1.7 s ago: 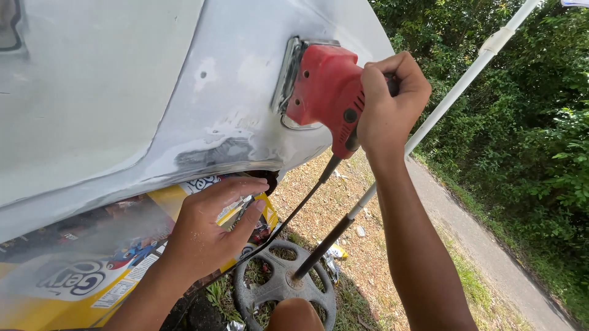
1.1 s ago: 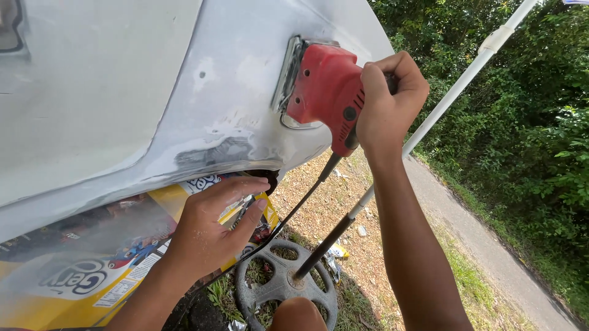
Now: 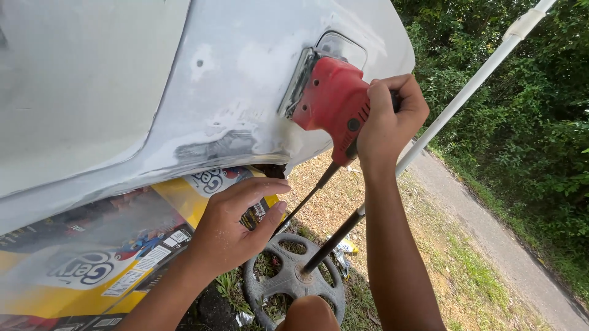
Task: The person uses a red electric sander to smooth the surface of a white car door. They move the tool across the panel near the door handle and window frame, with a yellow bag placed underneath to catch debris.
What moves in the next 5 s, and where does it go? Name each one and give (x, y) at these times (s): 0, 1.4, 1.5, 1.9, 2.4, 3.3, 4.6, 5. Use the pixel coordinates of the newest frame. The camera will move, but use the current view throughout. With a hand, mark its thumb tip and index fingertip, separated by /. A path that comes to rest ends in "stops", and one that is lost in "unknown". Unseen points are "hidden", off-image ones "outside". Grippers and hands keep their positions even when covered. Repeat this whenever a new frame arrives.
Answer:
red electric sander: (339, 103) (359, 92) (356, 91) (363, 103) (360, 105) (366, 99) (361, 100) (373, 101)
left hand: (282, 207)/(289, 190) (366, 110)/(391, 70) (359, 111)/(384, 67) (359, 122)/(380, 86) (358, 125)/(379, 89) (365, 114)/(386, 83) (376, 118)/(394, 86) (385, 113)/(402, 82)
right hand: (376, 89)/(373, 99) (313, 224)/(355, 131) (319, 195)/(353, 121) (335, 175)/(367, 113) (339, 178)/(350, 122) (342, 183)/(351, 110) (324, 177)/(348, 119) (337, 172)/(368, 110)

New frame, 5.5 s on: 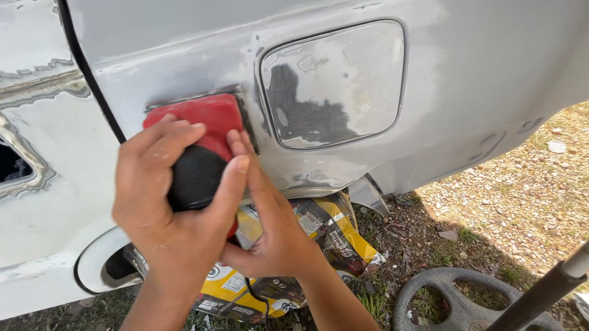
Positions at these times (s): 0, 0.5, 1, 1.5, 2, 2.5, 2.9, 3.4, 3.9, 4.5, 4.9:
red electric sander: (199, 156) (178, 178) (280, 130) (139, 135) (247, 142) (219, 121) (211, 134) (253, 148) (175, 180) (222, 170) (236, 173)
left hand: (235, 155)/(198, 130) (214, 171)/(183, 166) (333, 139)/(313, 129) (162, 105)/(127, 97) (301, 149)/(278, 136) (268, 116)/(237, 106) (250, 135)/(221, 124) (315, 157)/(291, 146) (190, 185)/(179, 174) (221, 192)/(243, 161) (237, 197)/(255, 169)
right hand: (207, 236)/(241, 147) (186, 231)/(213, 161) (333, 162)/(308, 140) (171, 237)/(197, 175) (206, 219)/(259, 152) (221, 223)/(280, 148) (217, 221)/(282, 145) (202, 225)/(245, 155) (170, 236)/(229, 165) (214, 210)/(267, 155) (221, 215)/(279, 168)

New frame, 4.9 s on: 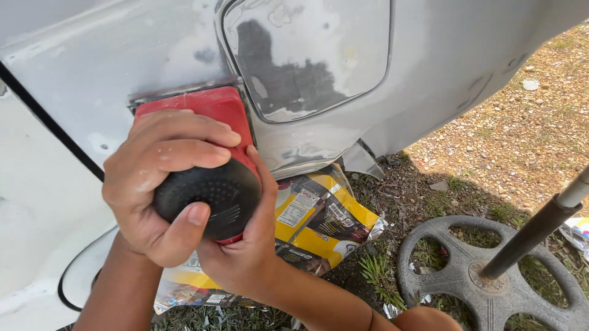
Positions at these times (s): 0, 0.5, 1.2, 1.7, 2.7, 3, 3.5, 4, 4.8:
red electric sander: (201, 167) (188, 171) (172, 177) (221, 156) (200, 154) (253, 120) (231, 134) (197, 154) (248, 118)
left hand: (204, 198)/(222, 158) (183, 209)/(186, 164) (152, 224)/(154, 173) (222, 205)/(234, 145) (258, 140)/(249, 158) (318, 103)/(311, 121) (293, 118)/(284, 147) (258, 142)/(246, 169) (270, 124)/(255, 145)
right hand: (195, 218)/(253, 152) (189, 227)/(235, 153) (183, 235)/(219, 160) (212, 217)/(268, 140) (213, 236)/(245, 134) (238, 224)/(268, 125) (214, 223)/(268, 124) (186, 231)/(233, 147) (296, 233)/(306, 203)

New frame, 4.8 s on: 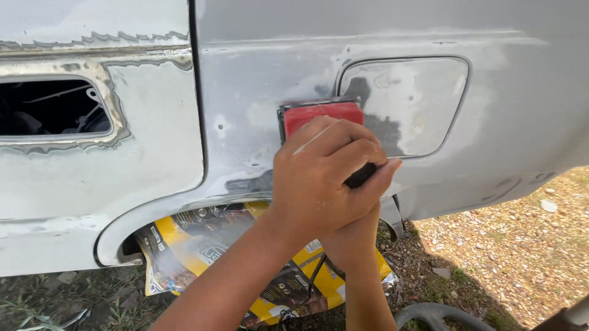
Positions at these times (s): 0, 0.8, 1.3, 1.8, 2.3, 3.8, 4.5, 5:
red electric sander: (336, 147) (341, 148) (307, 151) (286, 138) (265, 163) (294, 140) (237, 161) (248, 145)
left hand: (400, 155)/(379, 166) (332, 159)/(334, 158) (320, 171)/(327, 169) (322, 146)/(333, 143) (299, 182)/(307, 180) (236, 237)/(246, 211) (267, 227)/(258, 187) (246, 179)/(245, 140)
right hand: (321, 262)/(339, 237) (402, 268)/(411, 252) (350, 202)/(353, 193) (308, 143)/(327, 133) (292, 150)/(315, 129) (288, 163)/(315, 116) (261, 187)/(268, 155) (279, 182)/(290, 169)

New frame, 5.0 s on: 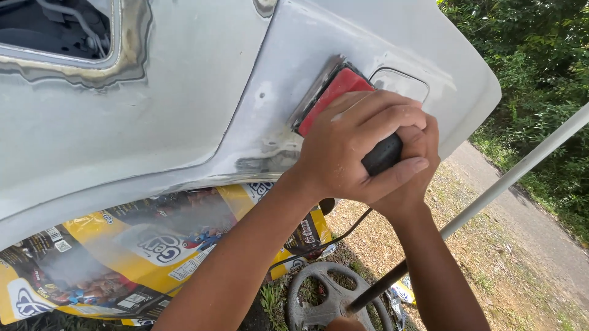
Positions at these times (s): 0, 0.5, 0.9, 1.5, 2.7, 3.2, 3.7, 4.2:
red electric sander: (353, 121) (355, 132) (342, 123) (336, 130) (335, 132) (347, 114) (375, 134) (367, 140)
left hand: (426, 159)/(422, 123) (398, 165)/(408, 134) (388, 152)/(402, 119) (383, 161)/(390, 125) (378, 168)/(388, 131) (388, 150)/(396, 107) (397, 168)/(390, 130) (386, 183)/(374, 146)
right hand: (356, 160)/(363, 149) (373, 155)/(385, 140) (371, 145)/(379, 126) (365, 156)/(369, 133) (366, 162)/(366, 139) (377, 140)/(364, 117) (361, 157)/(360, 136) (357, 156)/(346, 147)

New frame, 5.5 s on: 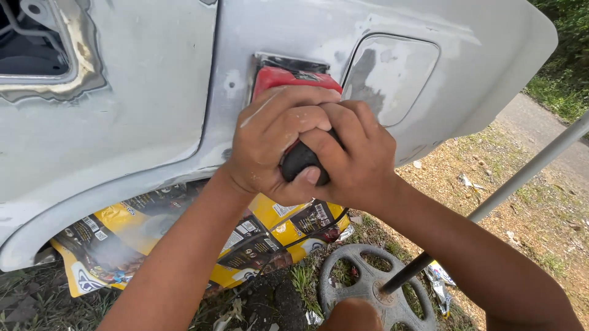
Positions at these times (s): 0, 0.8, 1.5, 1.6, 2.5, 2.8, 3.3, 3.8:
red electric sander: (296, 121) (337, 119) (324, 119) (348, 120) (290, 131) (341, 130) (400, 136) (374, 133)
left hand: (318, 166)/(326, 123) (370, 161)/(380, 123) (348, 165)/(356, 121) (379, 165)/(388, 124) (306, 184)/(318, 129) (350, 172)/(371, 135) (426, 168)/(444, 143) (385, 168)/(408, 130)
right hand: (302, 151)/(303, 127) (355, 152)/(364, 130) (337, 155)/(336, 128) (365, 153)/(367, 128) (295, 208)/(302, 143) (367, 182)/(371, 144) (429, 172)/(432, 148) (367, 184)/(405, 134)

